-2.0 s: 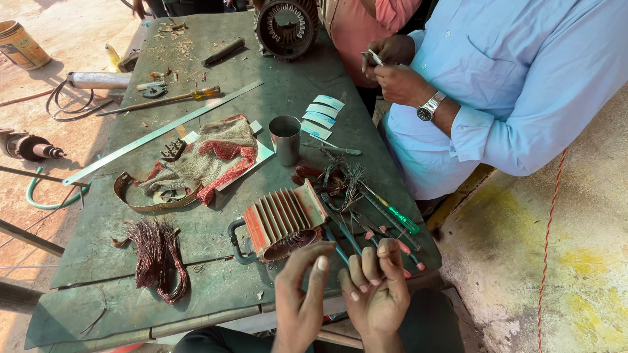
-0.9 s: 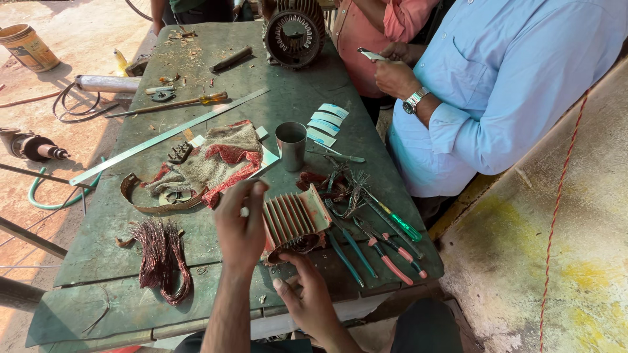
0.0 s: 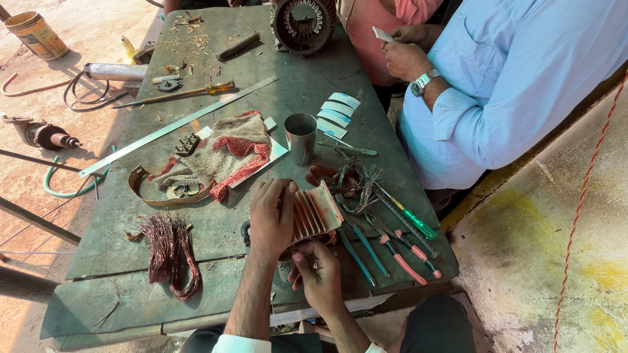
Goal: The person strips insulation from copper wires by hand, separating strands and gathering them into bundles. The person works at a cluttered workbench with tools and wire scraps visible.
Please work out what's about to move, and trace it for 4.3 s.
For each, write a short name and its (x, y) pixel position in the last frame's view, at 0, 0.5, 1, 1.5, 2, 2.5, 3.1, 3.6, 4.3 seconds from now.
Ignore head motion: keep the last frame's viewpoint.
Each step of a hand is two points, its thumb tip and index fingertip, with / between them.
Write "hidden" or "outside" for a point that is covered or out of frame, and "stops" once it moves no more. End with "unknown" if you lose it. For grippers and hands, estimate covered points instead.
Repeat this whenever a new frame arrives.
bundle of thin copper wire strands: hidden hidden (317, 277) (346, 254) (336, 256) (251, 216) (279, 186) (275, 184) (331, 252)
left hand: (293, 185)/(292, 187) (293, 184)/(293, 187) (289, 182)/(288, 185) (336, 249)/(352, 248) (322, 251)/(337, 257) (241, 221)/(263, 230) (284, 186)/(285, 191) (280, 184)/(281, 189) (325, 246)/(346, 254)
right hand: (294, 253)/(292, 254) (303, 258)/(298, 271) (340, 300)/(339, 309) (352, 269)/(348, 258) (342, 268)/(344, 261) (302, 273)/(303, 267) (304, 256)/(298, 252) (352, 290)/(339, 293) (344, 273)/(342, 267)

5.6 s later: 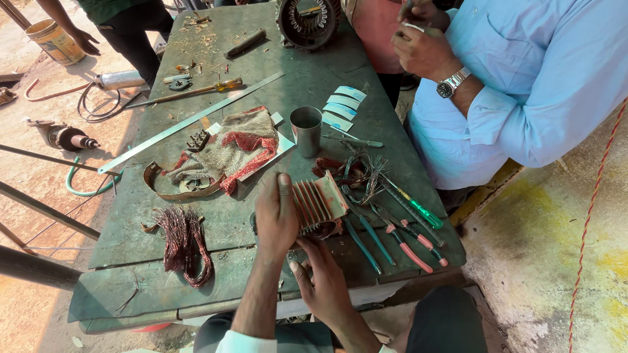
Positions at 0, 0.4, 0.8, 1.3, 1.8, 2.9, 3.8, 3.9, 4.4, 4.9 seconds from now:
bundle of thin copper wire strands: (278, 178) (283, 180) (286, 179) (288, 180) (289, 180) (310, 221) (271, 186) (270, 166) (280, 168) (281, 171)
left hand: (284, 175)/(286, 189) (291, 180)/(293, 195) (292, 180)/(294, 197) (294, 182)/(294, 196) (296, 182)/(296, 198) (310, 221)/(324, 237) (268, 195)/(282, 208) (270, 174)/(274, 183) (283, 174)/(283, 181) (286, 176)/(285, 183)
right hand: (294, 264)/(298, 240) (298, 244)/(298, 241) (301, 241)/(301, 243) (297, 246)/(297, 244) (305, 240)/(301, 242) (384, 273)/(381, 254) (315, 251)/(319, 242) (303, 251)/(308, 236) (295, 244)/(297, 239) (310, 253)/(306, 257)

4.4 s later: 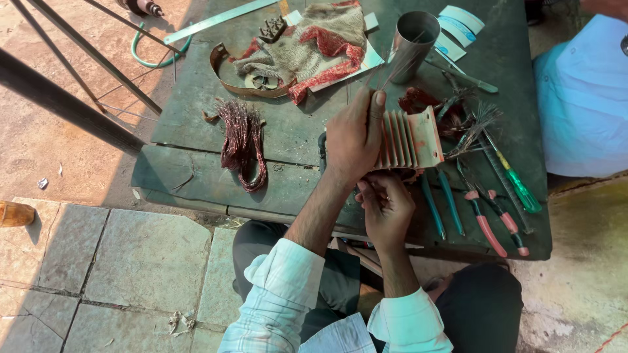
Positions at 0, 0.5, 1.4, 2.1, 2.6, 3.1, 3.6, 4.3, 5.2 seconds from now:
bundle of thin copper wire strands: (378, 90) (378, 94) (398, 185) (318, 159) (369, 114) (368, 112) (367, 110) (386, 189) (297, 187)
left hand: (380, 98)/(375, 107) (384, 101)/(377, 110) (389, 174)/(404, 183) (318, 166)/(335, 180) (373, 118)/(374, 119) (370, 118)/(373, 123) (371, 114)/(372, 121) (384, 195)/(401, 192) (284, 191)/(301, 198)
right hand: (362, 182)/(365, 178) (378, 197)/(371, 199) (403, 217)/(407, 211) (412, 205)/(415, 196) (362, 182)/(363, 178) (362, 185)/(364, 183) (407, 217)/(400, 217) (393, 206)/(398, 198) (364, 177)/(363, 174)

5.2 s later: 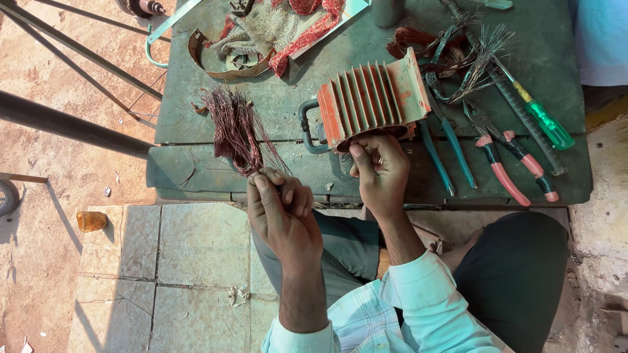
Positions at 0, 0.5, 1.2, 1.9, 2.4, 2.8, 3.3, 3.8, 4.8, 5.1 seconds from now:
bundle of thin copper wire strands: (270, 176) (307, 128) (328, 175) (356, 182) (353, 189) (292, 194) (286, 193) (300, 184) (293, 201) (260, 206)
left hand: (257, 183)/(276, 187) (309, 133)/(326, 140) (327, 175)/(350, 170) (329, 181)/(349, 197) (318, 183)/(337, 195) (264, 191)/(288, 203) (263, 192)/(282, 202) (285, 178)/(303, 189) (263, 194)/(285, 207) (225, 207)/(253, 215)
right hand: (354, 146)/(354, 143) (426, 198)/(420, 194) (352, 192)/(345, 180) (379, 182)/(369, 153) (386, 181)/(379, 171) (369, 167)/(362, 155) (349, 148)/(349, 144) (400, 202)/(393, 200) (339, 201)/(339, 192) (353, 159)/(357, 146)

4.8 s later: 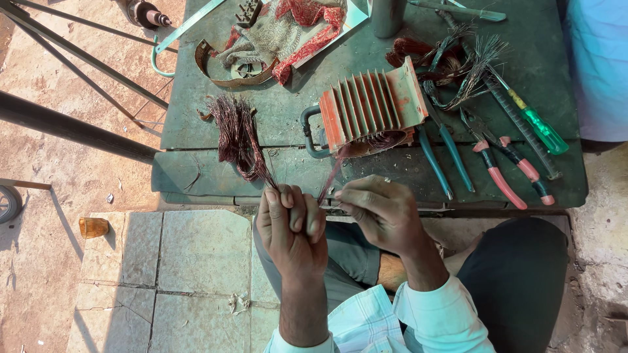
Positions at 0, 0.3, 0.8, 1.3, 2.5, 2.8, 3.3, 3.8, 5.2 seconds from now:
bundle of thin copper wire strands: (296, 201) (264, 206) (275, 203) (279, 203) (286, 197) (276, 184) (335, 90) (336, 91) (349, 178)
left hand: (267, 194)/(289, 207) (231, 207)/(258, 215) (245, 204)/(268, 212) (250, 203)/(275, 212) (264, 195)/(285, 206) (258, 179)/(278, 188) (337, 94)/(342, 98) (338, 95)/(344, 99) (341, 182)/(361, 183)
right hand: (341, 202)/(341, 194) (355, 162)/(358, 149) (349, 155)/(352, 148) (350, 153)/(352, 151) (353, 149)/(356, 151) (366, 153)/(358, 151) (358, 156)/(357, 150) (363, 151)/(355, 154) (361, 196)/(357, 184)

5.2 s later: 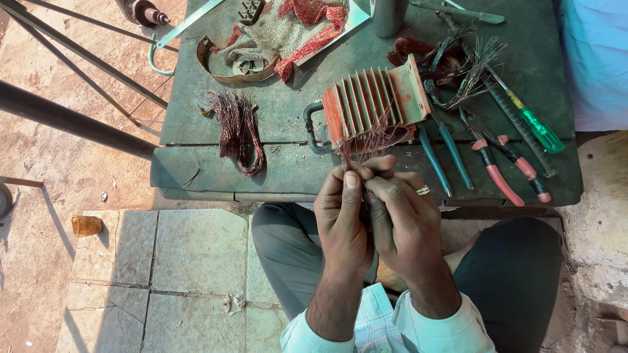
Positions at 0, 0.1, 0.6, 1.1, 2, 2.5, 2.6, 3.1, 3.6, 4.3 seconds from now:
bundle of thin copper wire strands: (357, 172) (349, 176) (300, 185) (340, 186) (319, 196) (334, 191) (343, 194) (355, 196) (347, 195) (316, 202)
left hand: (349, 176)/(369, 176) (333, 176)/(353, 182) (273, 178)/(291, 182) (312, 177)/(330, 185) (284, 179)/(300, 188) (300, 175)/(318, 182) (311, 175)/(327, 184) (343, 184)/(342, 202) (341, 177)/(343, 208) (306, 206)/(322, 202)
right hand: (368, 189)/(365, 177) (363, 196)/(363, 185) (373, 189)/(378, 177) (367, 195)/(364, 193) (411, 167)/(390, 167) (359, 193)/(356, 168) (371, 183)/(365, 169) (383, 182)/(368, 187) (372, 184)/(356, 178) (403, 175)/(368, 164)

